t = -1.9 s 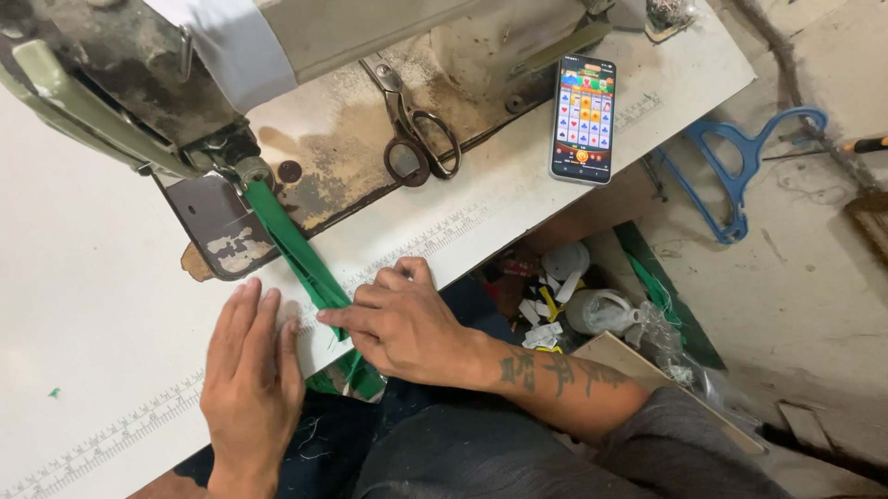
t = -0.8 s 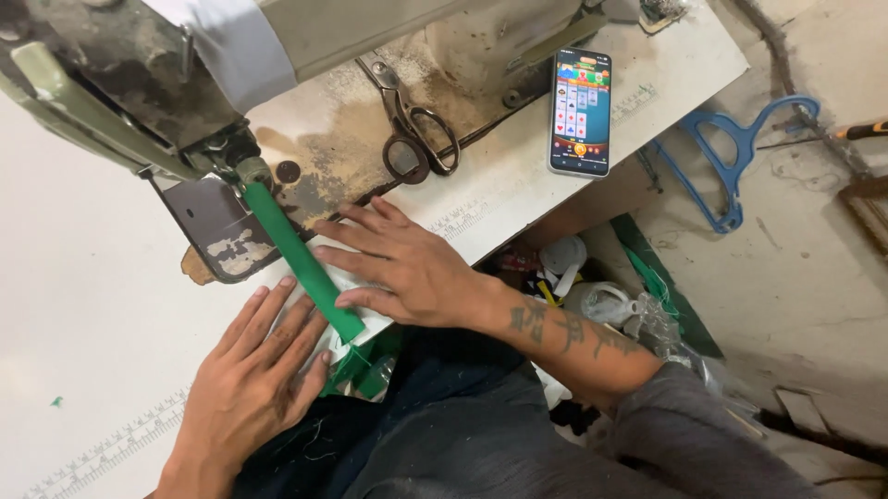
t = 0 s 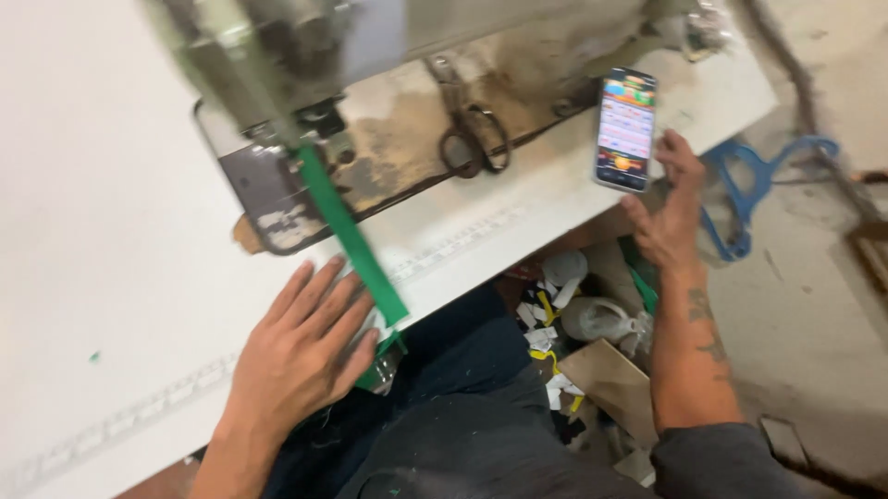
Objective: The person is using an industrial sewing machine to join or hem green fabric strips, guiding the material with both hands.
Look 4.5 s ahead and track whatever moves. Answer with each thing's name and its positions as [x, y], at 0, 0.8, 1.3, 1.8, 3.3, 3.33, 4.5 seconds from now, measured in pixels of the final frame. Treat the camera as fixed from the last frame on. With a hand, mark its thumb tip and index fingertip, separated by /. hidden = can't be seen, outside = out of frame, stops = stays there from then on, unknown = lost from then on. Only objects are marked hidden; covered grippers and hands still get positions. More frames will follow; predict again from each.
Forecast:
green fabric strip: [350, 238] [353, 241] [339, 233] [325, 204] [315, 222] [314, 220] [328, 218]
green fabric strip: [381, 354] [381, 354] [381, 354] [381, 354] [381, 354] [381, 354] [336, 328]
left hand: [382, 335]/[370, 299] [373, 335]/[366, 301] [371, 330]/[366, 302] [364, 339]/[365, 302] [350, 323]/[348, 274] [348, 318]/[345, 271] [316, 317]/[334, 265]
right hand: [625, 199]/[661, 154] [614, 199]/[637, 165] [496, 229]/[498, 204] [366, 317]/[339, 238] [361, 291]/[322, 236] [360, 288]/[320, 233] [333, 251]/[307, 194]

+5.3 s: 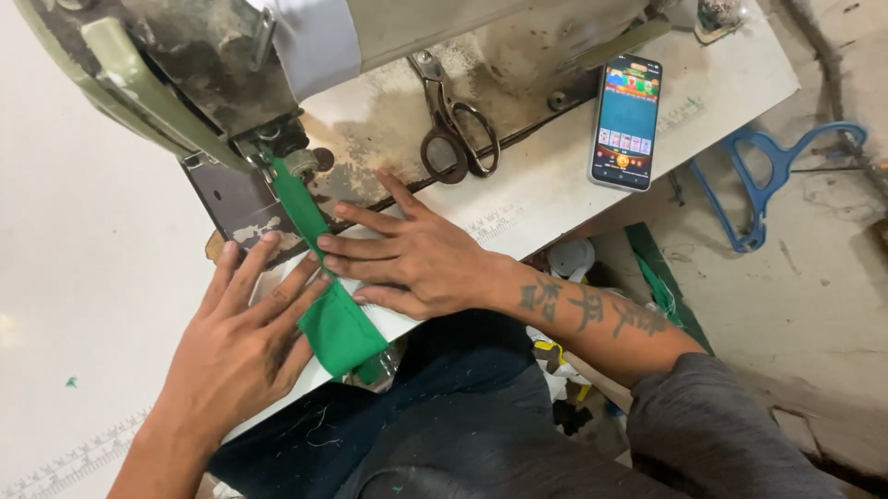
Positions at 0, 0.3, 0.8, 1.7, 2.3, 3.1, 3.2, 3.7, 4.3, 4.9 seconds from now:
green fabric strip: [301, 211] [305, 213] [302, 209] [269, 183] [269, 174] [269, 162] stops
green fabric strip: [340, 330] [338, 327] [342, 334] [318, 301] [307, 274] [228, 340] [231, 351] [239, 350] [291, 275] [276, 264]
metal tailor scissors: [447, 115] [447, 115] [447, 115] [447, 115] [447, 115] [466, 182] [470, 259] [402, 286] [448, 162] [420, 153]
left hand: [316, 330]/[327, 276] [310, 332]/[327, 275] [319, 322]/[321, 265] [300, 251]/[290, 206] [229, 129]/[226, 82] [209, 242]/[202, 250] [200, 246]/[198, 254] [188, 261]/[192, 263] [371, 319]/[292, 261] [327, 306]/[275, 256]
right hand: [350, 296]/[321, 260] [346, 291]/[318, 261] [350, 286]/[320, 264] [337, 224]/[295, 206] [315, 250]/[287, 166] [500, 229]/[484, 180] [534, 307]/[493, 252] [430, 338]/[405, 277] [452, 223]/[460, 229] [656, 134]/[672, 93]

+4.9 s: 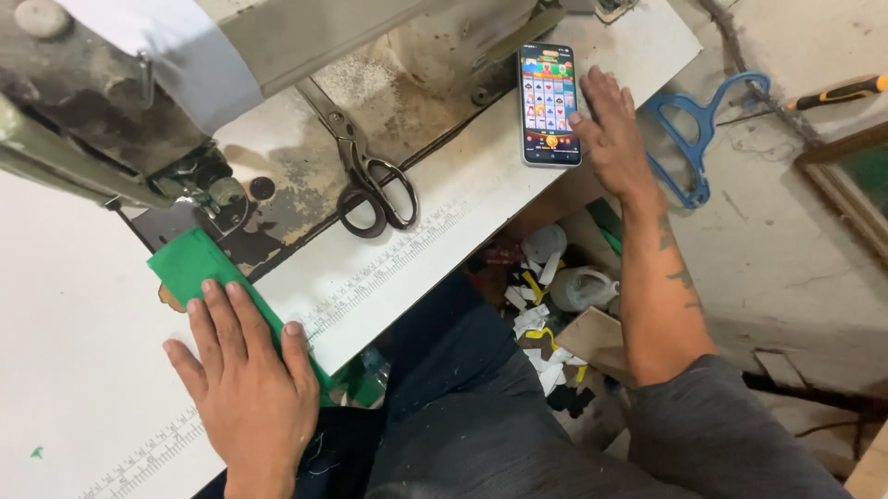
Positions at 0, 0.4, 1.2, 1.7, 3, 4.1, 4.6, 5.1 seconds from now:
green fabric strip: [233, 294] [233, 296] [232, 293] [230, 292] [403, 346] [351, 323] [337, 326] [316, 324]
left hand: [292, 326]/[232, 287] [294, 327]/[234, 287] [283, 328]/[235, 287] [283, 331]/[235, 288] [301, 361]/[280, 308] [289, 350]/[284, 357] [286, 350]/[256, 321] [318, 382]/[298, 349]
right hand: [577, 111]/[586, 72] [573, 128]/[587, 76] [566, 124]/[584, 75] [565, 124]/[585, 77] [502, 312]/[503, 257] [342, 353]/[308, 348] [357, 347]/[317, 352] [354, 355]/[310, 347]

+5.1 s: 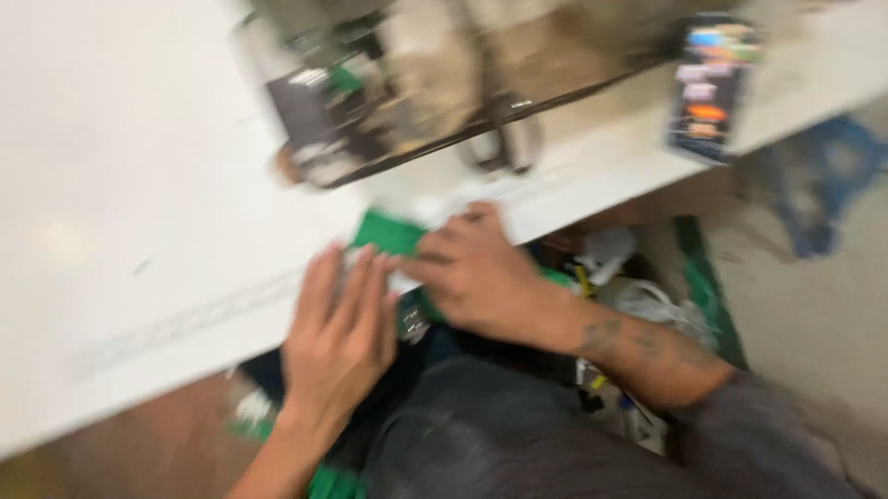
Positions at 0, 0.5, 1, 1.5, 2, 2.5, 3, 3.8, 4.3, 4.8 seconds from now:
green fabric strip: [402, 243] [394, 228] [383, 204] [377, 194] [372, 193] [420, 253] [425, 299] stops
left hand: [393, 298]/[383, 260] [379, 264]/[366, 232] [360, 209]/[341, 184] [360, 207]/[336, 181] [360, 231]/[338, 180] [410, 274]/[394, 230] [407, 272]/[390, 238] [406, 282]/[390, 233] [405, 277]/[387, 236] [408, 271]/[386, 230]
right hand: [426, 285]/[389, 263] [387, 262]/[374, 254] [358, 268]/[372, 241] [369, 245]/[389, 251] [368, 247]/[389, 257] [416, 306]/[426, 314] [442, 296]/[426, 271] [406, 269]/[394, 210] [411, 262]/[394, 216] [409, 257]/[401, 206]

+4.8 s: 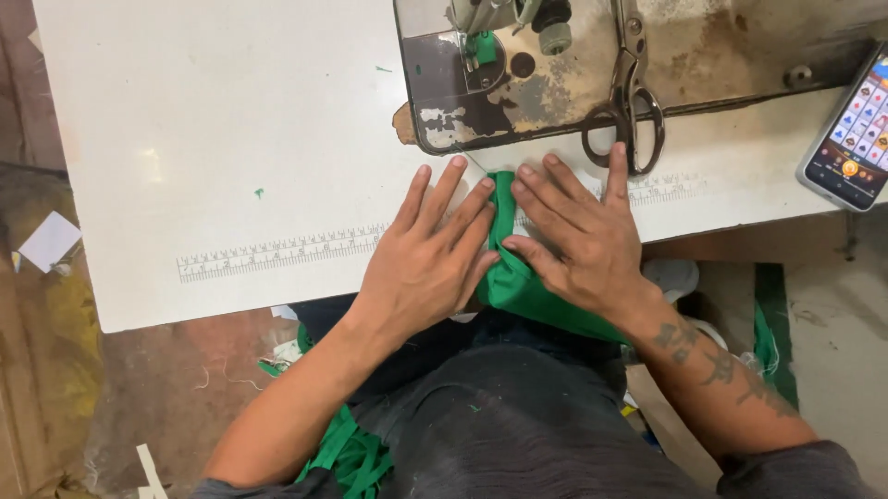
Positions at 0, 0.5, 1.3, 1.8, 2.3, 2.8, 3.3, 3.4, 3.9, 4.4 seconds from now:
green fabric strip: [516, 287] [515, 285] [523, 273] [517, 249] [516, 240] [527, 241] [526, 228] [526, 227] [529, 220] [540, 243]
metal tailor scissors: [627, 86] [627, 86] [627, 86] [627, 86] [649, 17] [640, 37] stops
left hand: [504, 251]/[492, 206] [507, 256]/[503, 205] [490, 228]/[488, 184] [487, 185]/[484, 139] [478, 158]/[480, 117] [485, 163]/[486, 120] [486, 144]/[480, 98] [486, 143]/[481, 99] [488, 135]/[484, 96] [488, 140]/[491, 102]
right hand: [504, 237]/[511, 186] [505, 238]/[501, 188] [848, 195]/outside [698, 167]/[755, 110] [546, 94]/[554, 46] [482, 143]/[482, 108] [489, 128]/[480, 90] [490, 126]/[481, 89] [496, 117]/[483, 77] unknown

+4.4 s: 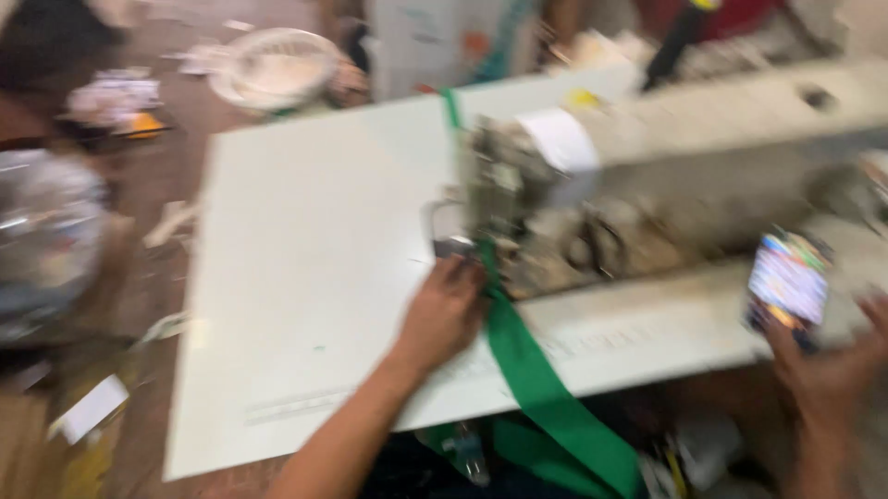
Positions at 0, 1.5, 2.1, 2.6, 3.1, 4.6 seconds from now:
green fabric strip: [534, 381] [491, 353] [498, 362] [506, 361] [503, 356] [498, 369]
left hand: [484, 300]/[484, 274] [487, 435]/[471, 413] [501, 437]/[495, 421] [483, 372]/[488, 343] [498, 384]/[494, 358] [491, 389]/[484, 373]

